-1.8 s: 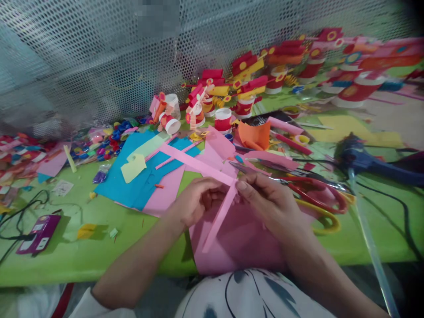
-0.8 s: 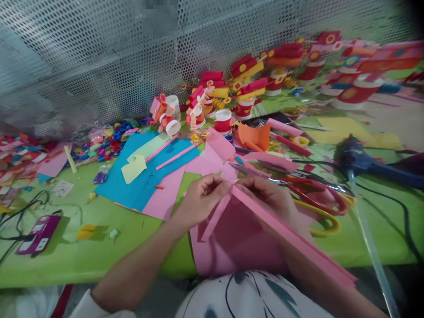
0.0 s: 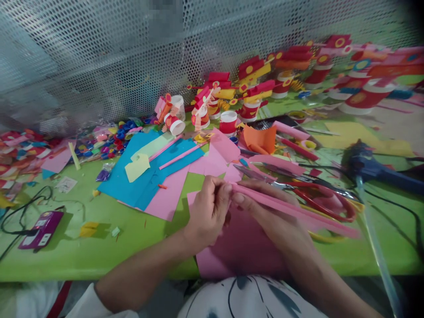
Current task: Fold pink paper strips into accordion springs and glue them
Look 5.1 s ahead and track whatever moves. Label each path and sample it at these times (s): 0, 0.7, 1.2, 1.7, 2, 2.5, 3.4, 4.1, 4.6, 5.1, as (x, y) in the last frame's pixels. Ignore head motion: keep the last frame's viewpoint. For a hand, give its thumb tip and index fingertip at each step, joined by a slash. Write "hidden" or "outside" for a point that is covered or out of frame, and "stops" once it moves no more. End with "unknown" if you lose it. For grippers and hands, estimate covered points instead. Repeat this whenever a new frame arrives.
pair of interfolded pink paper strips: (233, 187) (232, 189) (237, 189) (227, 195) (230, 183) (231, 182) (233, 186) (227, 186) (228, 185) (233, 184)
left hand: (230, 185)/(227, 194) (227, 187)/(228, 193) (236, 191)/(232, 186) (232, 192)/(230, 196) (227, 178)/(224, 180) (229, 180)/(223, 181) (235, 186)/(230, 190) (229, 181)/(231, 187) (231, 184)/(230, 184) (236, 185)/(237, 186)
right hand: (233, 193)/(234, 187) (238, 191)/(242, 192) (241, 185)/(245, 193) (233, 194)/(238, 197) (245, 184)/(241, 184) (226, 197)/(232, 185) (231, 189)/(233, 189) (236, 192)/(227, 184) (234, 191)/(229, 178) (235, 187)/(235, 187)

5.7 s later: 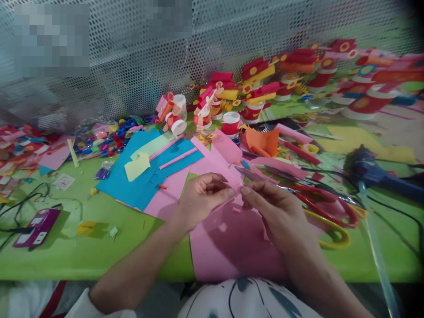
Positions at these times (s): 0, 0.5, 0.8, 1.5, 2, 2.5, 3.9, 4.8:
left hand: (239, 190)/(233, 187) (240, 188)/(236, 192) (244, 200)/(237, 195) (241, 194)/(236, 189) (241, 194)/(240, 195) (238, 194)/(235, 198) (236, 190)/(236, 192) (240, 190)/(240, 194)

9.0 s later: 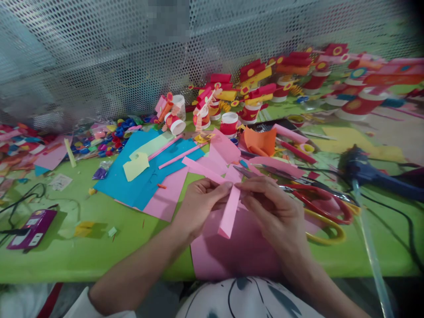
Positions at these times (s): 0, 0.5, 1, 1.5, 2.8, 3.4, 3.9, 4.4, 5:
left hand: (236, 181)/(234, 187) (238, 187)/(237, 183) (238, 186)/(239, 183) (241, 189)/(243, 186) (241, 191)/(237, 191) (231, 182)/(231, 181) (239, 188)/(235, 188) (238, 190)/(240, 191) (231, 185)/(232, 189)
right hand: (243, 193)/(237, 189) (243, 193)/(236, 190) (244, 186)/(239, 186) (241, 190)/(240, 189) (241, 188)/(239, 195) (241, 190)/(240, 194) (241, 194)/(238, 196) (244, 193)/(238, 193) (236, 200)/(237, 188)

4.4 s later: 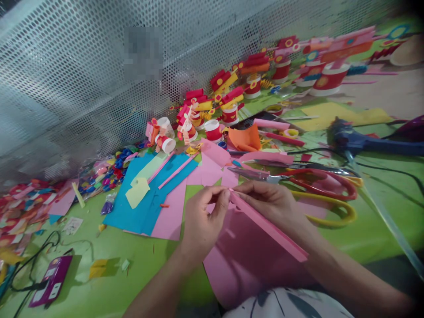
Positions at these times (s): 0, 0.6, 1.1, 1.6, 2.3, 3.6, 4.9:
pair of interfolded pink paper strips: (231, 194) (224, 193) (231, 196) (226, 196) (221, 181) (224, 191) (227, 192)
left hand: (228, 192)/(232, 193) (219, 190)/(223, 193) (229, 195)/(228, 201) (226, 193)/(226, 198) (216, 180)/(213, 184) (223, 186)/(230, 192) (229, 191)/(230, 187)
right hand: (232, 194)/(230, 195) (226, 203)/(225, 191) (229, 198)/(229, 197) unknown

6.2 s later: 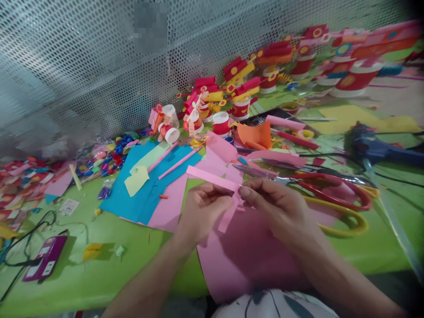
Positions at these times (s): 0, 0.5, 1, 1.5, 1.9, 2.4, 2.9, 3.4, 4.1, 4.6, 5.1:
pair of interfolded pink paper strips: (237, 191) (236, 194) (239, 194) (232, 191) (239, 194) (242, 196) (238, 195) (228, 187) (236, 190) stops
left hand: (237, 194)/(238, 192) (236, 190)/(232, 195) (239, 188)/(240, 191) (227, 186)/(229, 192) (235, 195)/(238, 192) (239, 194)/(238, 197) (235, 195)/(237, 195) (224, 180)/(227, 186) (235, 185)/(235, 190) stops
right hand: (237, 189)/(239, 195) (236, 192)/(238, 198) (239, 192)/(238, 193) (232, 212)/(231, 192) (238, 195)/(241, 196) (240, 196)/(242, 197) (231, 205)/(232, 200) (244, 194)/(238, 188) (237, 190)/(236, 187) stops

